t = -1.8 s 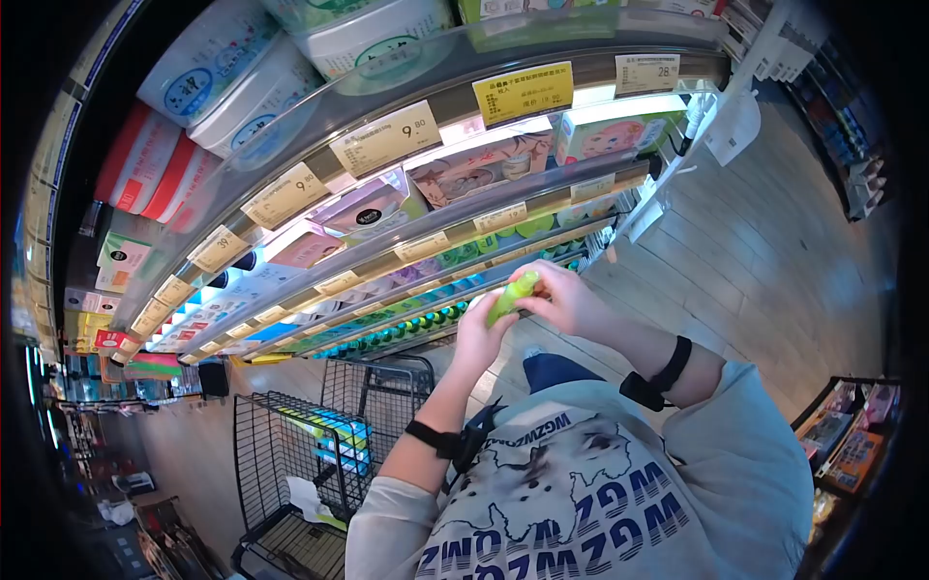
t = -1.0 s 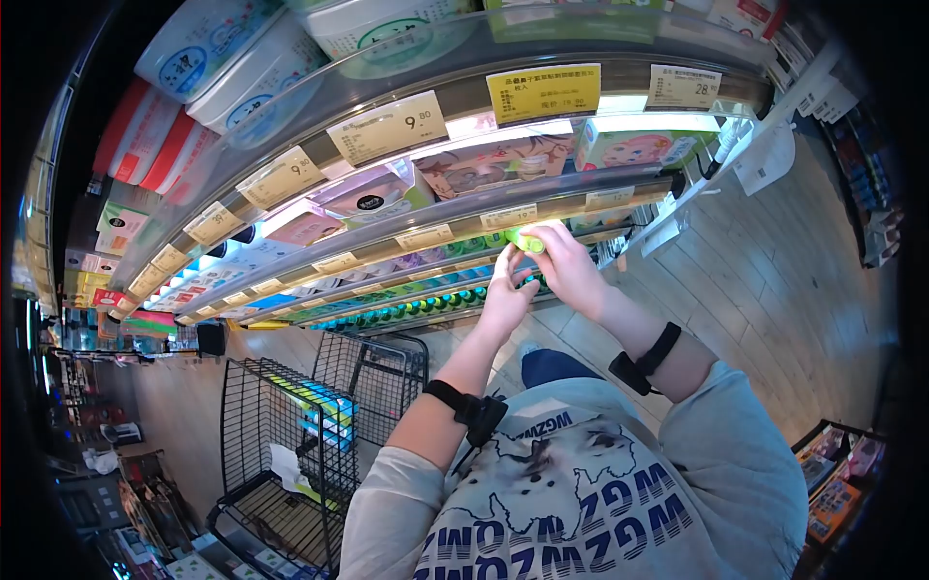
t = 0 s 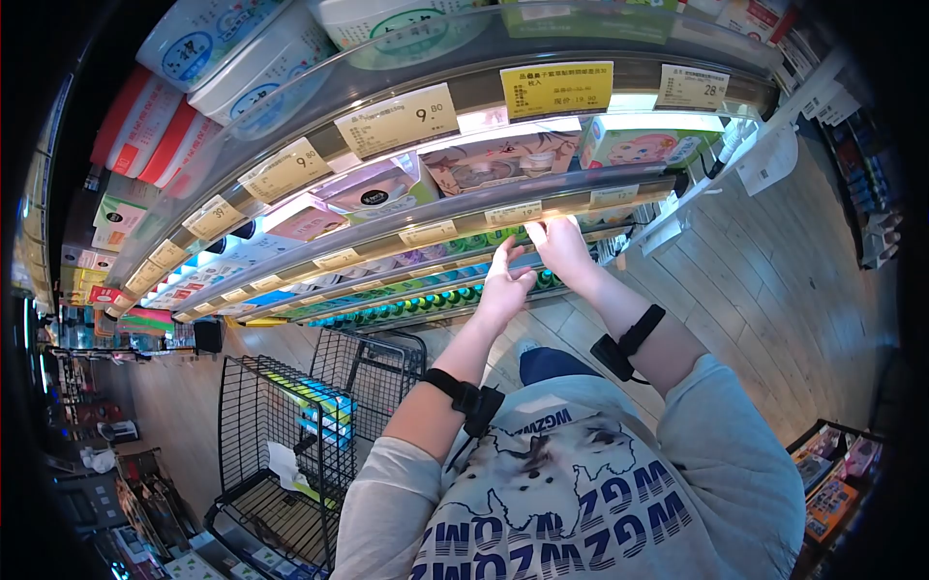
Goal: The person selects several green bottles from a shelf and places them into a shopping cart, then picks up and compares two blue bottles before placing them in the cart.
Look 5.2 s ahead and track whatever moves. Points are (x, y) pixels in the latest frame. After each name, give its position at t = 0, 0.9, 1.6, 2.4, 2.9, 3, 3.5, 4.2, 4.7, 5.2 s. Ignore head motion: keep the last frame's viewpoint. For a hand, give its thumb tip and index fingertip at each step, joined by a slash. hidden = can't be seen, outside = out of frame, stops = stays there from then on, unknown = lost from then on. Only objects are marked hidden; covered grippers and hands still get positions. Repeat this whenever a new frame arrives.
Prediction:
lime green spray bottle: (309, 492) (309, 492) (309, 492) (309, 492) (309, 492) (309, 492) (309, 492) (300, 479) (249, 483) (273, 422)
left hand: (533, 275)/(511, 239) (519, 281)/(500, 242) (519, 271)/(499, 237) (508, 297)/(499, 266) (347, 443)/(337, 428) (329, 468)/(319, 457) (291, 529)/(289, 524) (298, 528)/(297, 523) (275, 503)/(276, 497) (297, 463)/(296, 446)
right hand: (527, 222)/(531, 227) (528, 269)/(519, 240) (524, 262)/(515, 233) (517, 272)/(501, 257) (341, 400)/(326, 404) (313, 423)/(307, 425) (282, 493)/(279, 494) (314, 485)/(306, 481) (249, 491)/(251, 482) (273, 446)/(262, 420)

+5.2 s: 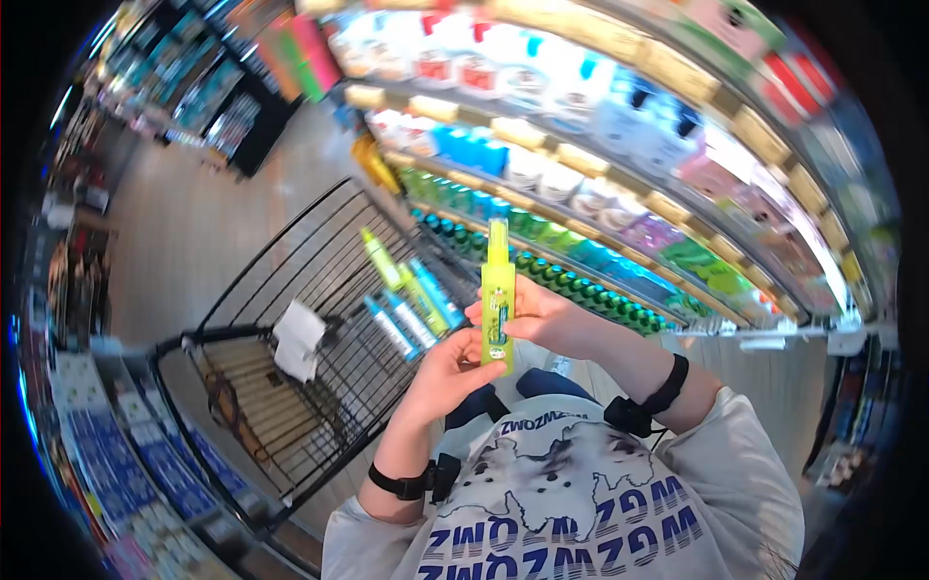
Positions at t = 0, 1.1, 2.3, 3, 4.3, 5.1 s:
lime green spray bottle: (498, 300) (736, 292) (724, 280) hidden hidden hidden
left hand: (501, 368)/(498, 345) (718, 326)/(713, 283) (722, 320)/(709, 280) (722, 314)/(711, 275) (720, 299)/(699, 278) (720, 293)/(703, 275)
right hand: (500, 333)/(479, 289) (740, 306)/(746, 288) (728, 289)/(724, 282) (718, 278)/(717, 279) (720, 307)/(721, 291) (714, 300)/(715, 282)

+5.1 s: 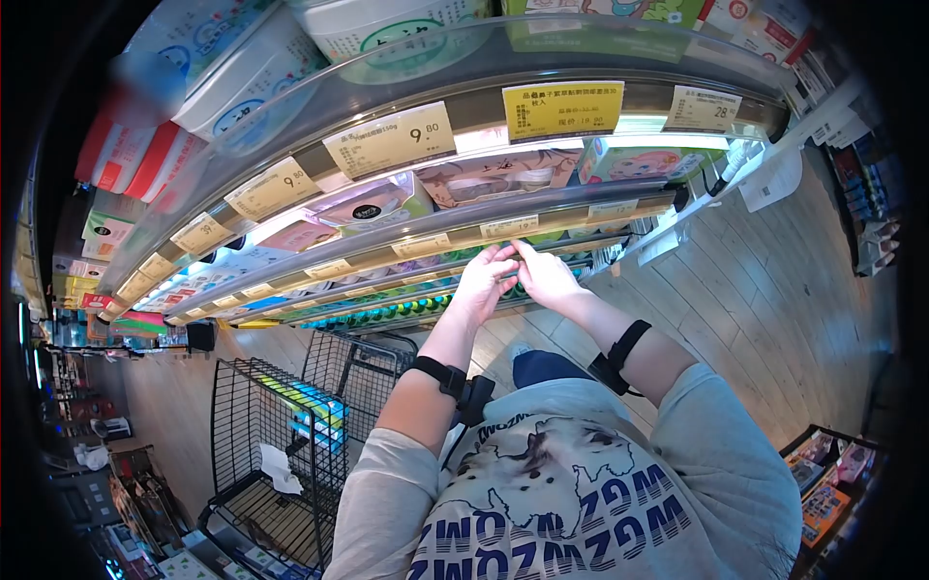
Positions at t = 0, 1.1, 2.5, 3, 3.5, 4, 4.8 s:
lime green spray bottle: hidden hidden (232, 445) (266, 396) (257, 433) (237, 498) (260, 528)
lime green spray bottle: hidden hidden (297, 422) (297, 422) (297, 422) (297, 422) (329, 405)
left hand: (513, 261)/(501, 243) (513, 261)/(500, 237) (288, 500)/(285, 490) (275, 526)/(273, 517) (265, 513)/(263, 503) (253, 495)/(256, 482) (267, 526)/(273, 518)
right hand: (522, 266)/(518, 241) (520, 264)/(519, 242) (256, 435)/(257, 430) (293, 407)/(285, 395) (269, 427)/(268, 419) (252, 493)/(249, 485) (304, 394)/(305, 391)

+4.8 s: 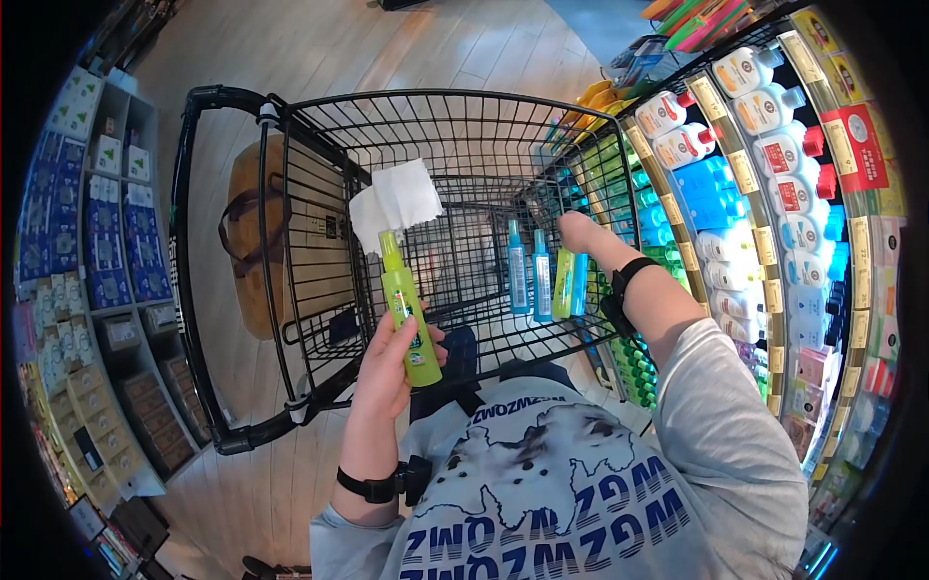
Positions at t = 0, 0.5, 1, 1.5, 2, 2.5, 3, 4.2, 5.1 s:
lime green spray bottle: (408, 315) (443, 308) (643, 340) (733, 421) (734, 429) (726, 446) (731, 434) hidden (733, 431)
lime green spray bottle: (563, 280) (565, 278) (689, 359) (738, 432) (744, 444) (754, 427) (752, 423) (749, 420) (748, 412)
left hand: (409, 316)/(422, 309) (450, 317)/(454, 303) (633, 374)/(626, 334) (708, 450)/(716, 423) (715, 443)/(719, 430) (707, 438)/(721, 432) (712, 424)/(733, 414) unknown
right hand: (567, 242)/(567, 240) (571, 265)/(564, 252) (724, 342)/(726, 323) (748, 434)/(746, 418) (744, 453)/(751, 446) (751, 435)/(759, 428) (750, 432)/(756, 424) (749, 428)/(751, 421) (747, 420)/(747, 414)

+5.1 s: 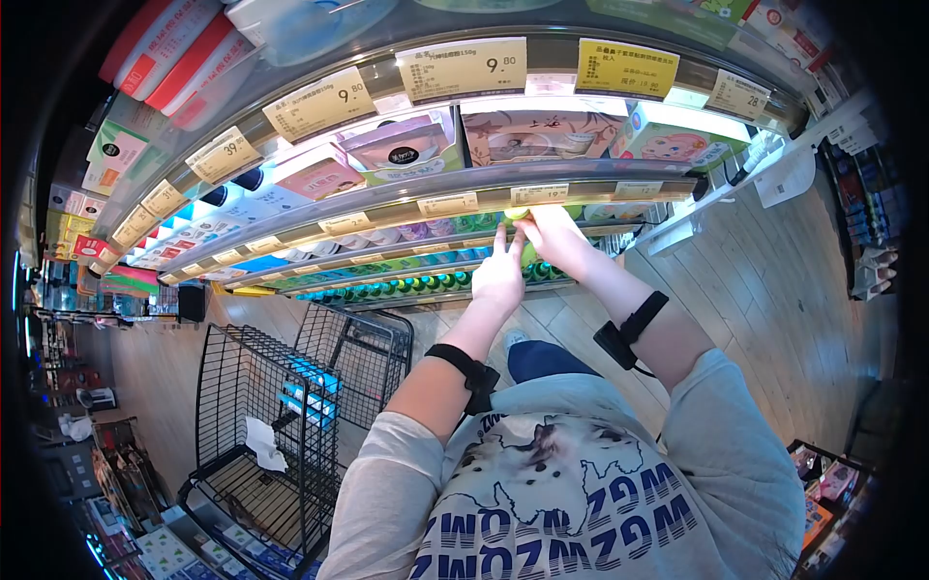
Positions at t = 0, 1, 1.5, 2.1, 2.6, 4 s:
lime green spray bottle: (528, 255) (529, 253) (531, 260) (523, 273) (530, 284) (552, 219)
left hand: (512, 279)/(517, 233) (512, 279)/(514, 230) (512, 293)/(515, 243) (504, 309)/(507, 263) (521, 320)/(528, 282) (517, 282)/(519, 253)
right hand: (519, 225)/(515, 217) (520, 212)/(513, 208) (546, 231)/(541, 222) (535, 219)/(534, 217) (550, 236)/(548, 232) (559, 236)/(557, 212)

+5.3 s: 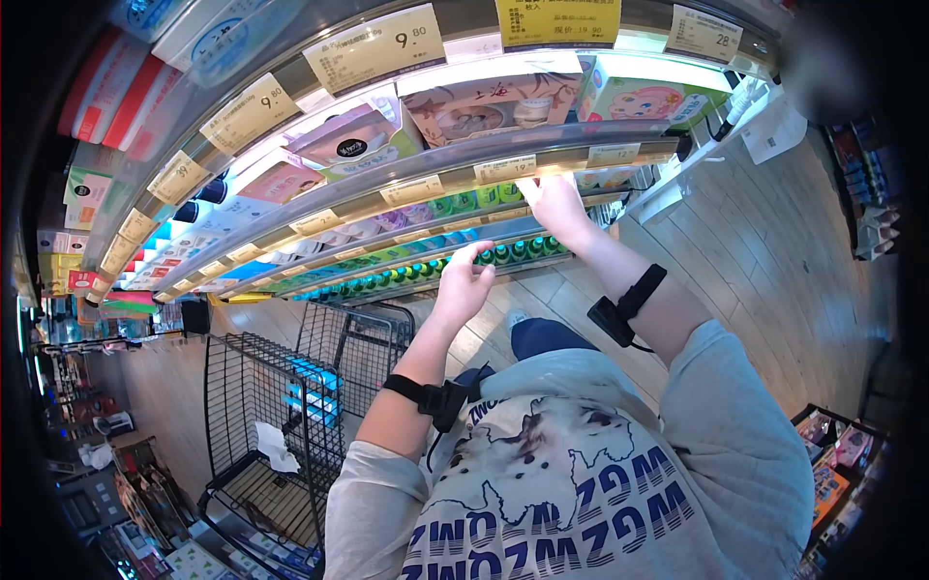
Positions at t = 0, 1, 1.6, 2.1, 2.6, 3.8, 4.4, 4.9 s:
blue spray bottle: hidden hidden (305, 410) (305, 410) (305, 410) (237, 478) (311, 492) (450, 515)
blue spray bottle: hidden hidden (312, 398) (312, 398) (312, 398) (227, 461) (315, 478) (500, 501)
left hand: (491, 268)/(488, 243) (461, 303)/(460, 305) (333, 422)/(339, 428) (285, 473)/(289, 475) (300, 508)/(296, 504) (240, 491)/(247, 467) (333, 514)/(344, 486) (468, 533)/(464, 496)
right hand: (517, 179)/(522, 176) (546, 230)/(544, 224) (432, 326)/(430, 322) (304, 399)/(303, 397) (266, 417)/(268, 405) (218, 466)/(220, 454) (293, 480)/(302, 451) (499, 497)/(476, 482)

